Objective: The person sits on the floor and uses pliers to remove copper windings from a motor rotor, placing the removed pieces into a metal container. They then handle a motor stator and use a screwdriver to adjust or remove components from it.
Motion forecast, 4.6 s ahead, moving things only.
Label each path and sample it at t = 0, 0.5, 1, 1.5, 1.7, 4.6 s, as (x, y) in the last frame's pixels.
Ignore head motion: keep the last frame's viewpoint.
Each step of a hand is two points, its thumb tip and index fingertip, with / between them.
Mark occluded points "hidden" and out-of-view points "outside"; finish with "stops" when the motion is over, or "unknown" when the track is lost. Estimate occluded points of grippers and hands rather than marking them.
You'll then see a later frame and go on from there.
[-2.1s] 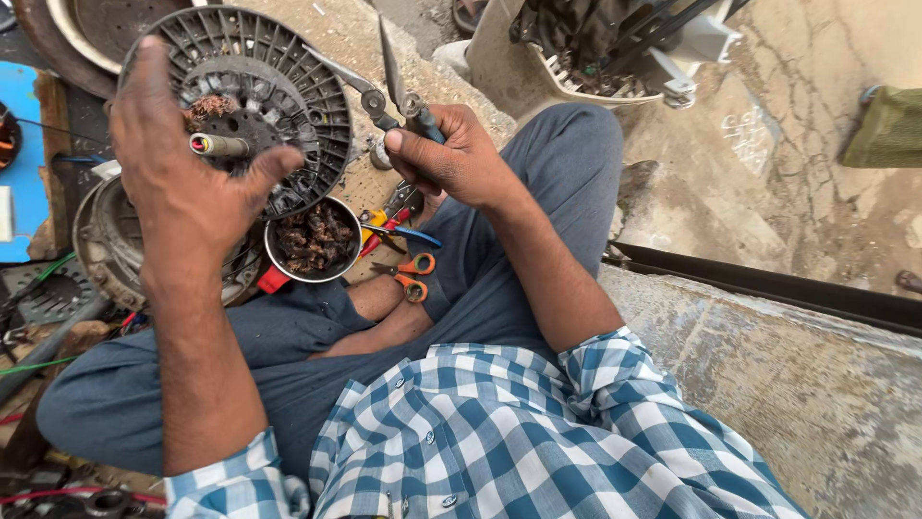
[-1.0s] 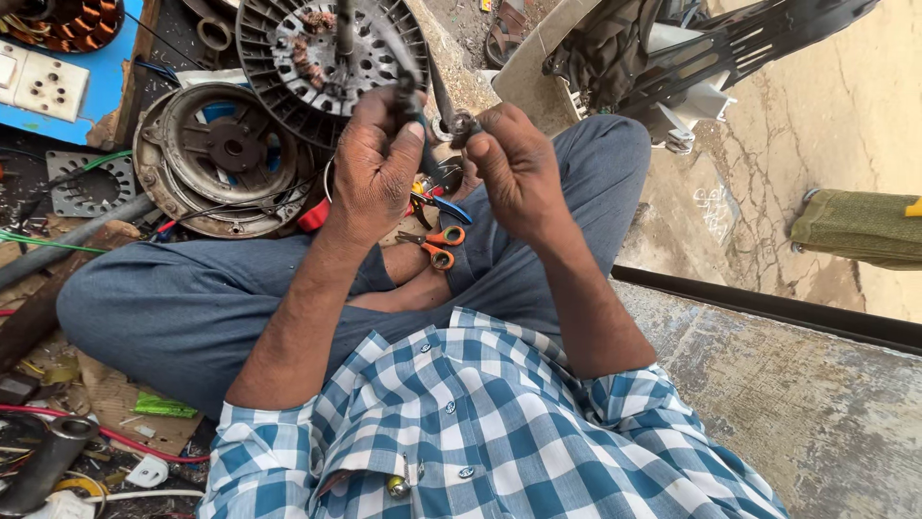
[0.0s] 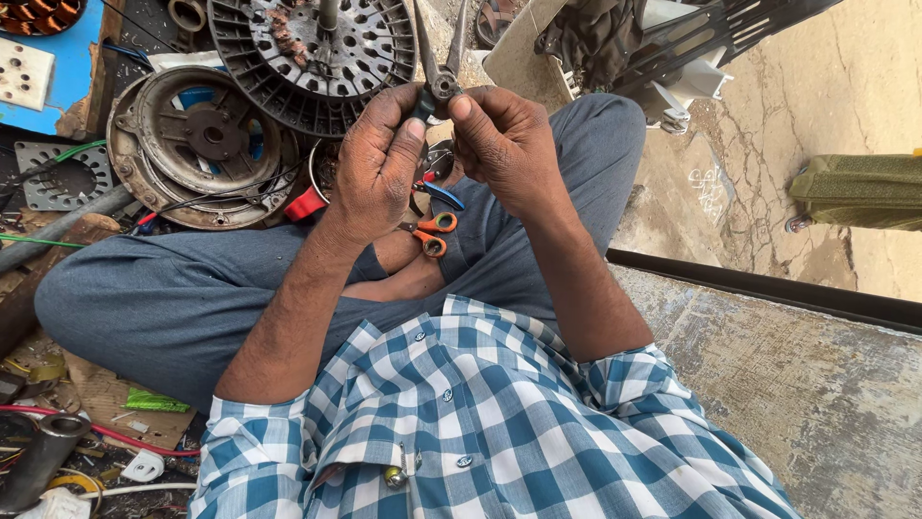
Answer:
blue-handled long-nose pliers: (442, 89) (457, 98) (455, 116) (474, 119) (479, 111) hidden
wooden-handled hammer: (22, 303) (22, 303) (22, 303) (22, 303) (22, 303) (458, 142)
left hand: (419, 123)/(431, 95) (433, 132)/(441, 102) (446, 136)/(440, 115) (471, 170)/(472, 127) (438, 191)/(426, 155) (414, 191)/(389, 125)
right hand: (461, 103)/(448, 114) (469, 107)/(462, 89) (463, 122)/(463, 108) (490, 121)/(477, 118) (493, 109)/(484, 115) unknown

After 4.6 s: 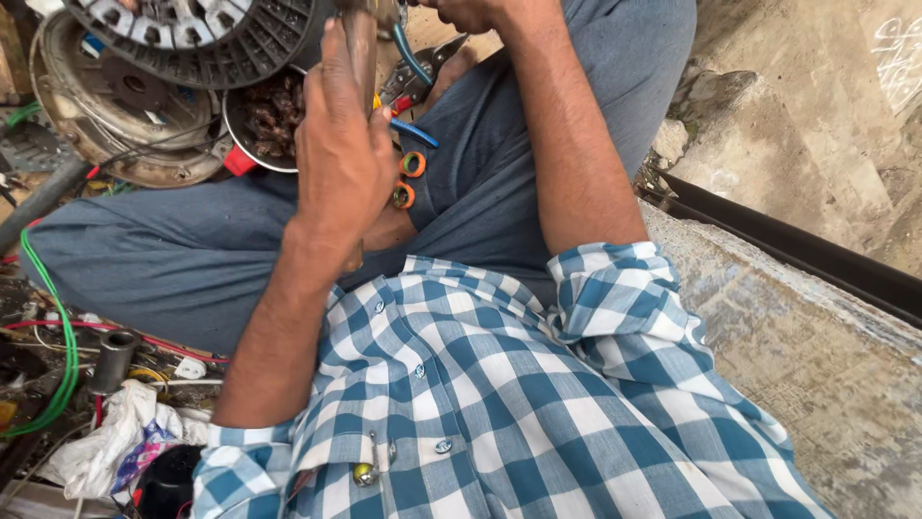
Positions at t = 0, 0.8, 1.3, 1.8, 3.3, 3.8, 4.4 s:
blue-handled long-nose pliers: hidden hidden outside outside (382, 43) (383, 32) (366, 106)
slotted metal stator with shaft: (166, 12) (166, 12) (166, 12) (166, 12) (166, 12) outside (71, 67)
wooden-handled hammer: (357, 65) (362, 35) (142, 239) (82, 347) (35, 365) stops
left hand: (383, 103)/(323, 17) (375, 76)/outside (217, 268)/(102, 223) (102, 318)/(87, 326) outside outside outside

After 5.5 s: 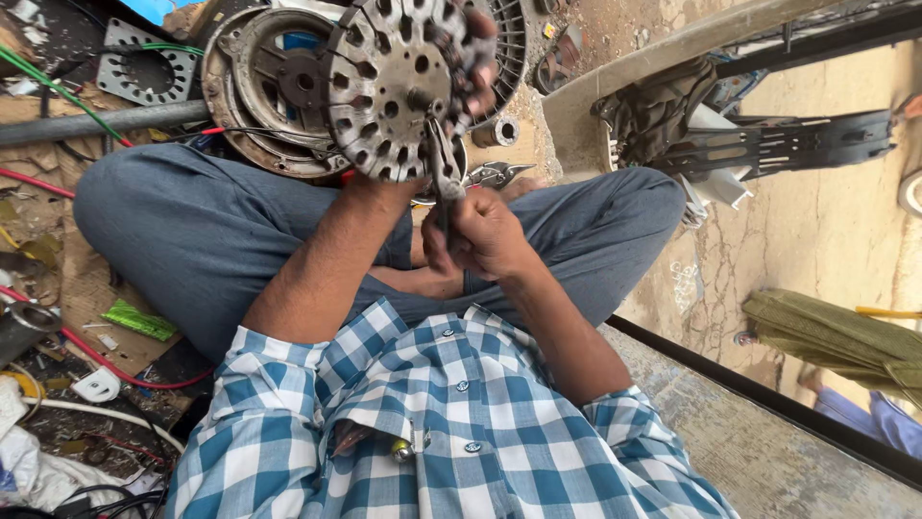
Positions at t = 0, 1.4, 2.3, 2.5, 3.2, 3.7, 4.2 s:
blue-handled long-nose pliers: (448, 185) (504, 183) (450, 192) (429, 203) (392, 216) (428, 217) (476, 189)
slotted metal stator with shaft: (399, 89) (426, 85) (387, 75) (387, 82) (379, 132) (477, 156) (369, 73)
left hand: (378, 36)/(456, 14) (377, 38)/(478, 47) (392, 42)/(446, 28) (383, 52)/(449, 29) (356, 105)/(406, 66) (449, 109)/(467, 75) (369, 49)/(419, 33)
right hand: (464, 211)/(443, 246) (505, 223)/(484, 229) (457, 214)/(444, 229) (457, 218)/(444, 262) (432, 216)/(428, 272) (411, 216)/(404, 230) (471, 219)/(465, 234)

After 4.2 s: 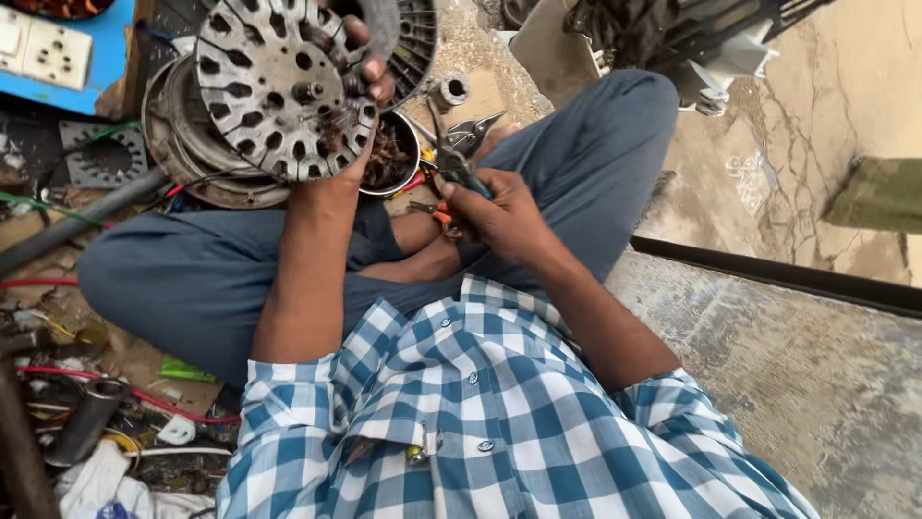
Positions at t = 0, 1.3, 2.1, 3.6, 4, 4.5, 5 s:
blue-handled long-nose pliers: (449, 161) (453, 174) (406, 225) stops
slotted metal stator with shaft: (285, 89) (280, 102) (308, 73) (258, 85) (278, 86) (279, 80) (181, 112)
left hand: (286, 64)/(327, 28) (243, 70)/(297, 62) (276, 47)/(328, 19) (213, 61)/(263, 11) (214, 53)/(280, 21) (241, 23)/outside (123, 76)/(116, 52)
right hand: (450, 194)/(452, 210) (452, 197)/(473, 183) (393, 157)/(379, 94) (430, 120)/(433, 113) (380, 176)/(374, 164) (478, 144)/(477, 110) (551, 74)/(544, 57)

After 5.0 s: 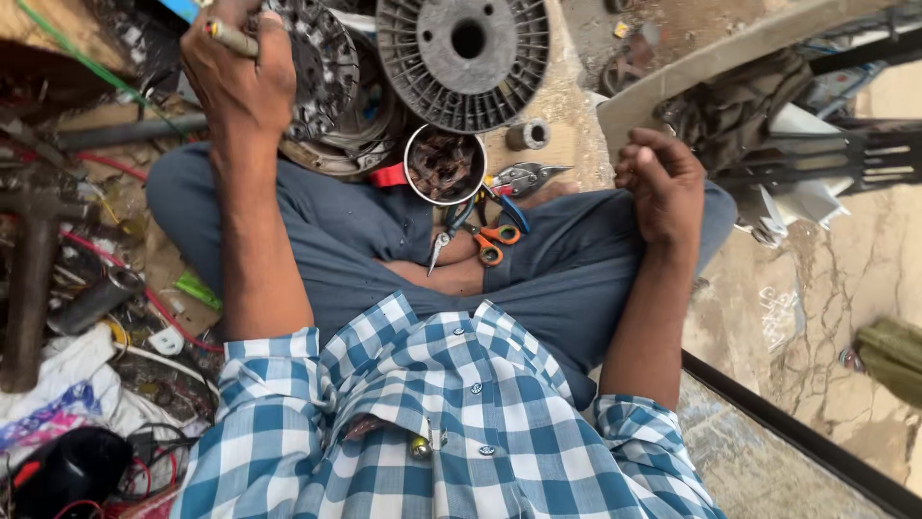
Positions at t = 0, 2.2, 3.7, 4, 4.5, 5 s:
slotted metal stator with shaft: (300, 69) (326, 84) stops
white plastic bag: hidden outside (551, 54) (502, 34) (492, 30) (480, 6)
round brown ceiling fan motor: hidden outside (535, 94) (507, 89) (501, 104) (469, 134)
left hand: (268, 24)/(271, 2) (119, 99)/(72, 7) (553, 84)/(538, 39) (521, 95)/(464, 15) (544, 99)/(542, 4) (538, 150)/(574, 7)
right hand: (636, 154)/(635, 136) outside (506, 74)/(509, 44) (502, 78)/(509, 49) (476, 75)/(495, 16) (521, 26)/outside

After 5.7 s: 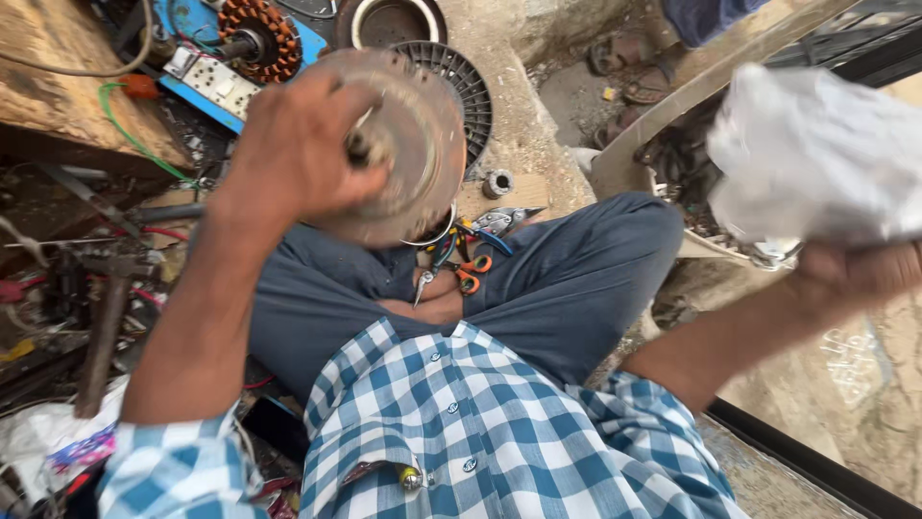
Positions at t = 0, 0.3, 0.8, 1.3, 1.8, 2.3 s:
wooden-handled hammer: (104, 320) (104, 320) (104, 320) (103, 314) (103, 307) (103, 300)
white plastic bag: (814, 156) (797, 178) (715, 166) (724, 162) (770, 142) (758, 136)
round brown ceiling fan motor: (377, 144) (424, 108) stops
left hand: (381, 168)/(368, 105) (431, 114)/(416, 67) (409, 140)/(391, 53) (171, 301)/(137, 281) (232, 260)/(214, 243) (111, 321)/(96, 288)
right hand: outside/(912, 155) (865, 225)/(853, 210) (733, 171)/(767, 174) (719, 160)/(748, 152) (747, 158)/(776, 157) (765, 135)/(780, 129)

